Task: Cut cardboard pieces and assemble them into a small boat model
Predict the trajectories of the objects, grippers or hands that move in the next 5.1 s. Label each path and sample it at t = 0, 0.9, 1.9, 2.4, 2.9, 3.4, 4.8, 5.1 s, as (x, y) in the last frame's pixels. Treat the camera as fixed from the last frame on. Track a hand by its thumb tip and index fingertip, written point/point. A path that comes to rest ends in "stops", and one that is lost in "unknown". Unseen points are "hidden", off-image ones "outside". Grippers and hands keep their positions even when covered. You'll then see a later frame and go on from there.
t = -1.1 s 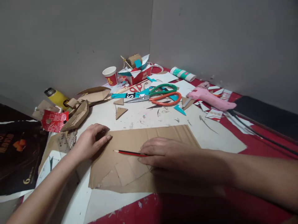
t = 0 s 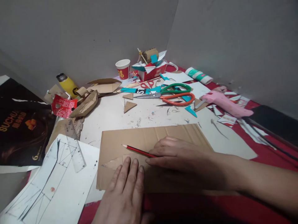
red and black pencil: (146, 154) (146, 159) (145, 163) (149, 145) (168, 141) (151, 147) (115, 155) (114, 157)
boat-shaped flat cardboard template: (138, 167) (138, 171) (137, 175) (138, 175) (139, 174) (142, 178) (137, 180) (138, 179)
left hand: (154, 207)/(145, 171) (144, 204)/(142, 172) (143, 205)/(143, 179) unknown
right hand: (163, 173)/(149, 168) (165, 181)/(147, 172) (167, 183)/(146, 176) (171, 177)/(151, 160) (169, 147)/(159, 146) (148, 147)/(147, 147) (104, 171)/(106, 172) (103, 172)/(105, 176)

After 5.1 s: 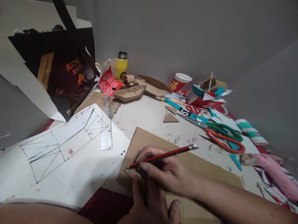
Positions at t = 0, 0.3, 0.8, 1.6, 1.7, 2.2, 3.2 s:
red and black pencil: (161, 156) (160, 156) (158, 156) (160, 148) (161, 148) (163, 146) (167, 142)
left hand: (162, 205)/(172, 193) (162, 207)/(174, 194) (168, 207)/(174, 197) (167, 214)/(174, 199) (166, 213)/(174, 198) (162, 214)/(175, 200) (157, 213)/(172, 198)
right hand: (141, 164)/(137, 168) (140, 164)/(136, 167) (140, 165)/(138, 169) (149, 162)/(149, 167) (150, 163)/(151, 166) (155, 165)/(156, 167) (166, 164)/(170, 168)

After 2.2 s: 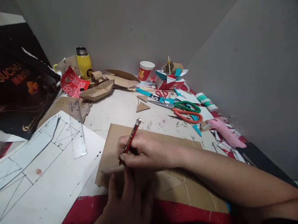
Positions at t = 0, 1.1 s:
right hand: (126, 160)/(126, 162) (135, 156)/(136, 160)

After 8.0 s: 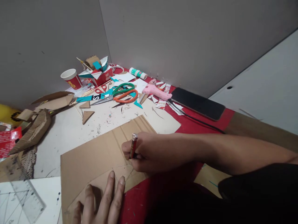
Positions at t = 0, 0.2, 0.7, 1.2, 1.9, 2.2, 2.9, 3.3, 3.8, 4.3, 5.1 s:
red and black pencil: (134, 146) (134, 148) (135, 148) (137, 127) (131, 132) (147, 157) (120, 168) (119, 166) (188, 194) (167, 203) (166, 212)
right hand: (137, 160)/(139, 165) (139, 161)/(141, 166) (142, 160)/(152, 163) (123, 145)/(120, 149) (119, 145)/(114, 148) (124, 167)/(118, 171) (126, 175)/(128, 181) (127, 171)/(121, 178) (145, 193)/(134, 195) (135, 200)/(125, 206) (135, 202)/(127, 210)

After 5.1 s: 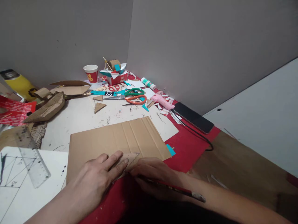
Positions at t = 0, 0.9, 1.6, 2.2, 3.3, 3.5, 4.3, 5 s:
red and black pencil: (165, 185) (172, 183) (174, 173) (176, 163) (165, 206) (148, 217) (134, 210) (142, 216)
left hand: (110, 171)/(127, 161) (108, 172)/(127, 162) (107, 174)/(127, 162) (109, 174)/(127, 162) (112, 169)/(129, 167) (111, 168)/(126, 167) stops
right hand: (138, 178)/(132, 181) (141, 170)/(136, 171) (146, 162)/(141, 163) (148, 154)/(145, 157) (131, 199)/(127, 204) (117, 206)/(114, 214) (110, 198)/(107, 205) (119, 201)/(122, 213)

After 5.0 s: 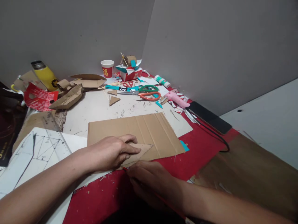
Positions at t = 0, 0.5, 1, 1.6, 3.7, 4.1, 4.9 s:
red and black pencil: (158, 197) (167, 195) (176, 193) (178, 203) (119, 193) (116, 192) (126, 197)
boat-shaped flat cardboard template: (124, 155) (125, 155) (125, 155) (125, 155) (119, 158) stops
left hand: (127, 154)/(140, 155) (127, 155)/(140, 156) (129, 154)/(141, 157) (127, 155)/(140, 156) (101, 163)/(108, 164) (97, 162)/(106, 166) (101, 163)/(110, 163)

